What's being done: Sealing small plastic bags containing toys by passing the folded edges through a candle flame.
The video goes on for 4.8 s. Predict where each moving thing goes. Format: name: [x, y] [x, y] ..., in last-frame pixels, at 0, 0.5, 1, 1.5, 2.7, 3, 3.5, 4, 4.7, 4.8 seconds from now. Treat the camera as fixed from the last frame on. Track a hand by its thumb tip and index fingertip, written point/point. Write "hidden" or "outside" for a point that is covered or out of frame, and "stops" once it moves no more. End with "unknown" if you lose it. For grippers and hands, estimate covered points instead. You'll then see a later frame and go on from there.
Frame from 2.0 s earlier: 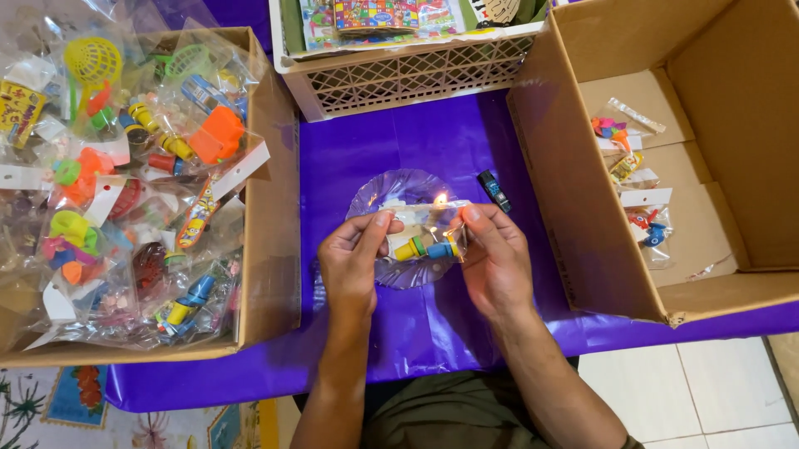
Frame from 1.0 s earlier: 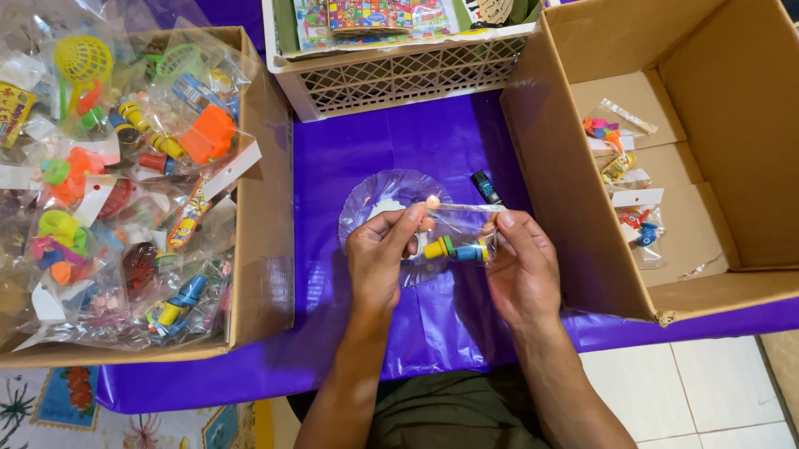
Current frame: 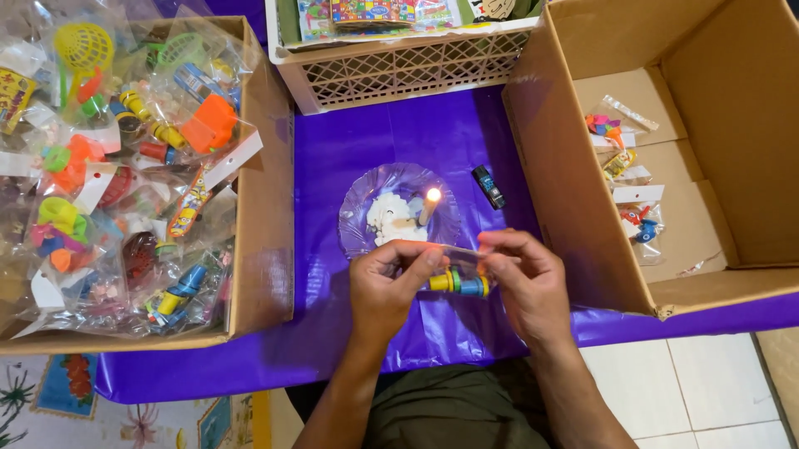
clear bag with yellow, green and blue toy: [458, 276] [435, 300] [421, 298] [423, 303] [376, 352] [375, 335] [395, 291] [407, 266] [419, 277] [414, 266]
left hand: [447, 251]/[445, 249] [437, 279]/[432, 269] [419, 276]/[413, 265] [417, 291]/[415, 259] [335, 369]/[378, 328] [320, 363]/[369, 286] [368, 264]/[378, 261] [360, 242]/[368, 235] [394, 260]/[398, 255] [389, 250]/[392, 247]
right hand: [490, 255]/[488, 236] [436, 295]/[441, 279] [443, 283]/[440, 274] [458, 275]/[453, 271] [447, 318]/[442, 314] [437, 309]/[432, 306] [437, 277]/[432, 252] [450, 239]/[443, 242] [485, 235]/[429, 246] [478, 249]/[438, 240]

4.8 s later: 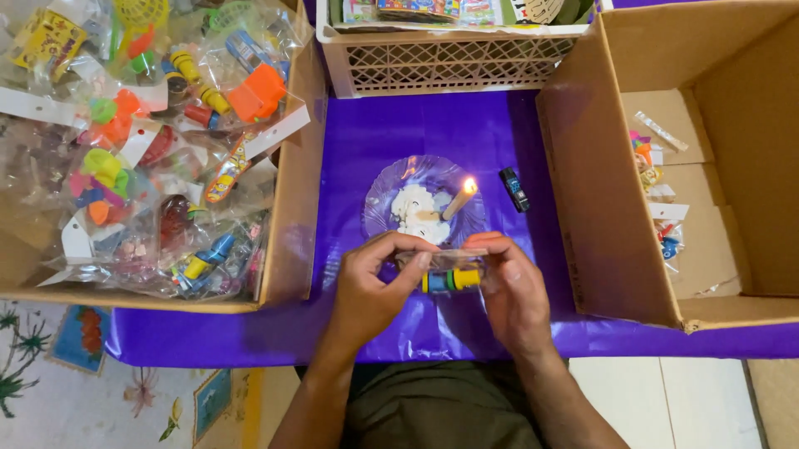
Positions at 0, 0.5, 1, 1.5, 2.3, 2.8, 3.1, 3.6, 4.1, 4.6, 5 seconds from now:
clear bag with yellow, green and blue toy: [449, 273] [443, 257] [448, 237] [448, 225] [459, 222] [455, 229] [453, 257] [451, 278] [456, 278] [459, 282] [462, 280]
left hand: [429, 255]/[433, 253] [427, 244]/[432, 240] [416, 210]/[424, 212] [421, 190]/[419, 213] [431, 187]/[434, 199] [425, 198]/[429, 204] [424, 232]/[427, 231] [426, 252]/[430, 253] [427, 254]/[432, 255] [444, 260]/[447, 259] [446, 259]/[449, 260]
right hand: [516, 263]/[472, 249] [473, 241]/[469, 242] [481, 209]/[478, 218] [485, 196]/[481, 211] [496, 195]/[492, 208] [492, 204]/[486, 212] [488, 253]/[486, 234] [462, 286]/[469, 241] [527, 253]/[511, 273] [493, 267]/[487, 261] [500, 258]/[491, 260]

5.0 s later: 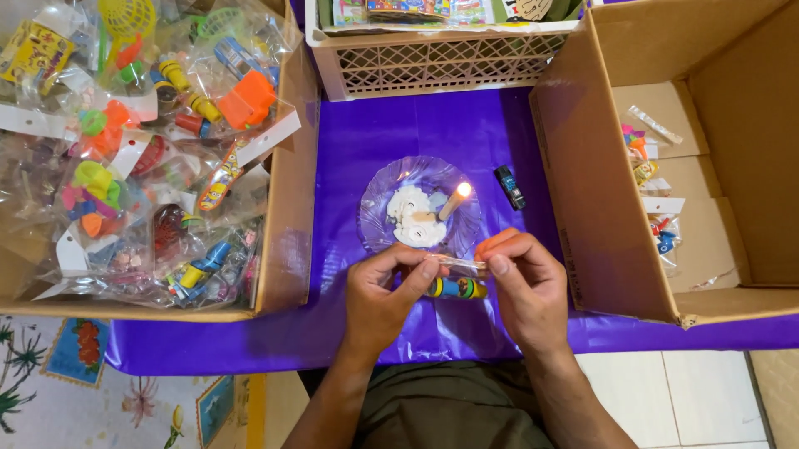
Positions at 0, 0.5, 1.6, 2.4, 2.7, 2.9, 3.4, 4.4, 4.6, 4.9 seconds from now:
clear bag with yellow, green and blue toy: [457, 281] [451, 276] [490, 287] [581, 298] [740, 180] [686, 166] hidden hidden hidden hidden
clear bag with orange toy skateboard: [221, 178] [221, 178] [221, 178] [221, 178] [221, 178] [221, 178] [221, 178] [178, 216] [297, 280] [402, 322]
left hand: [440, 261]/[443, 261] [417, 251]/[425, 253] [478, 306]/[486, 280] [465, 273]/[475, 261] [461, 278]/[474, 269] [460, 281]/[471, 271] [293, 304]/[293, 289] [113, 251]/[134, 232] [236, 291]/[236, 274] [363, 314]/[370, 291]
right hand: [493, 257]/[485, 260] [508, 256]/[490, 256] [528, 286]/[522, 276] [599, 326]/[609, 306] [761, 196]/[795, 188] [730, 218]/outside [400, 372]/[381, 348] [362, 337]/[347, 328] [398, 322]/[380, 299] [490, 319]/[438, 271]

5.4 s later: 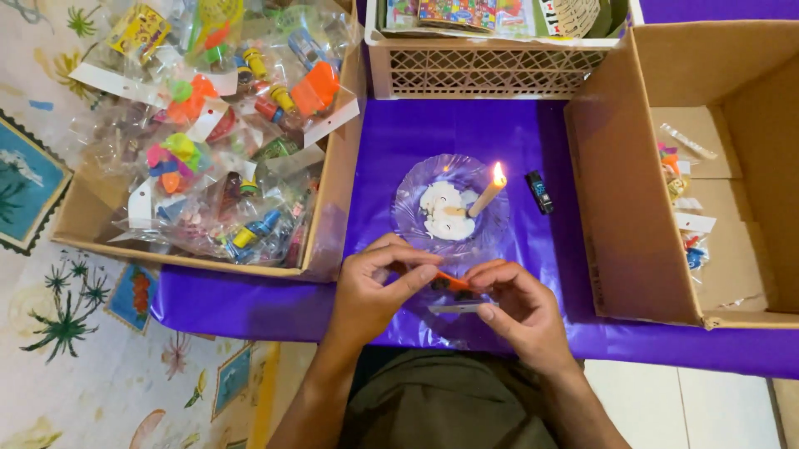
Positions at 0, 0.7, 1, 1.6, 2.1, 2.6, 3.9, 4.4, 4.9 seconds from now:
clear bag with orange toy skateboard: [454, 286] [462, 294] [463, 296] [465, 302] [479, 309] [482, 317] [498, 329] [488, 331] [480, 326]
left hand: [433, 267]/[439, 259] [453, 277]/[460, 264] [454, 283]/[458, 250] [454, 271]/[452, 274] [473, 264]/[474, 258] [477, 280]/[478, 276] [485, 286]/[494, 284] [477, 286]/[481, 281] [471, 281]/[477, 270]
right hand: [481, 306]/[476, 287] [472, 303]/[468, 290] [481, 299]/[477, 292] [494, 285]/[494, 291] [503, 286]/[500, 277] [523, 281]/[519, 281] [521, 291]/[513, 282] [509, 292]/[501, 285] [499, 287]/[496, 280]

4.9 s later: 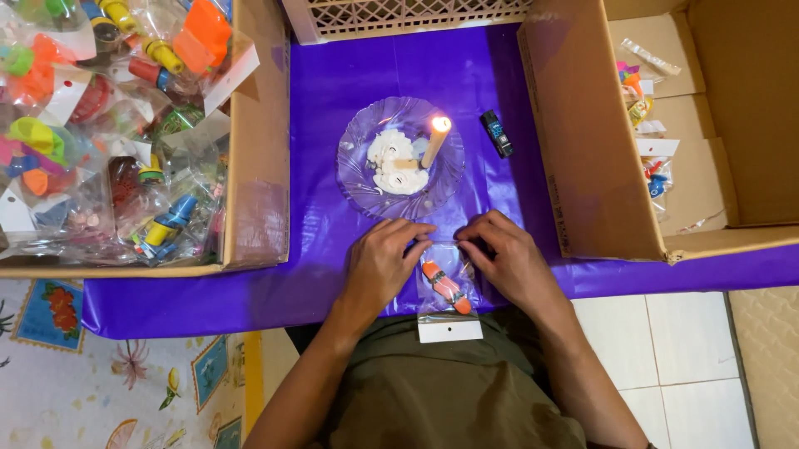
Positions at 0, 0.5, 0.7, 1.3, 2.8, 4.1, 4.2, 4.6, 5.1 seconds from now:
left hand: [430, 243]/[434, 231] [422, 237]/[428, 233] [418, 237]/[428, 238] [420, 244]/[423, 244] [402, 260]/[426, 239] [427, 241]/[425, 238] [427, 240]/[424, 239] [429, 245]/[424, 247] [421, 245]/[428, 243]
right hand: [460, 245]/[456, 238] [459, 236]/[451, 232] [458, 236]/[451, 232] [465, 240]/[453, 240] [496, 243]/[460, 243] [460, 244]/[463, 239] [463, 247]/[464, 241] stops

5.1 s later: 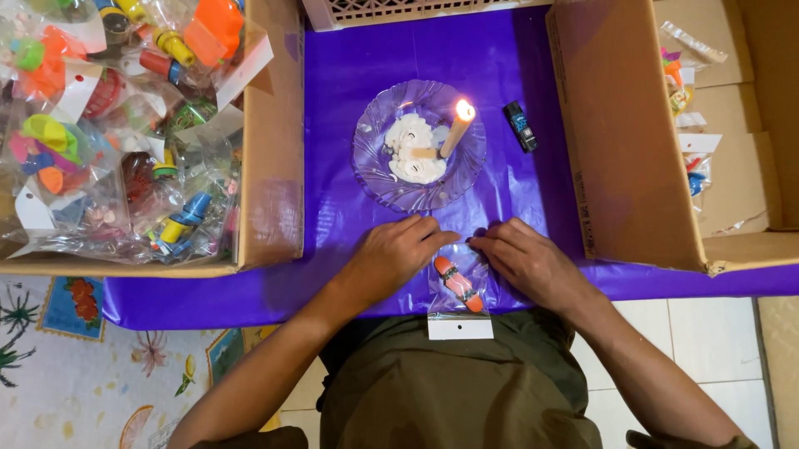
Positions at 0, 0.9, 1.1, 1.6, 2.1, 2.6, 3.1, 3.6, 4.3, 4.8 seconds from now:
left hand: [439, 245]/[445, 243] [435, 255]/[439, 256] [428, 260]/[444, 255] [430, 261]/[440, 257] [423, 265]/[445, 249] [416, 265]/[442, 246] [423, 271]/[448, 254] [416, 275]/[449, 255] [431, 263]/[449, 250] [438, 261]/[447, 249]
right hand: [483, 250]/[472, 243] [481, 256]/[471, 252] [488, 259]/[471, 252] [483, 251]/[463, 254] [509, 255]/[479, 252] [511, 260]/[481, 250] [489, 253]/[458, 245] [511, 263]/[474, 247] [471, 247]/[473, 244] [469, 260]/[475, 255]

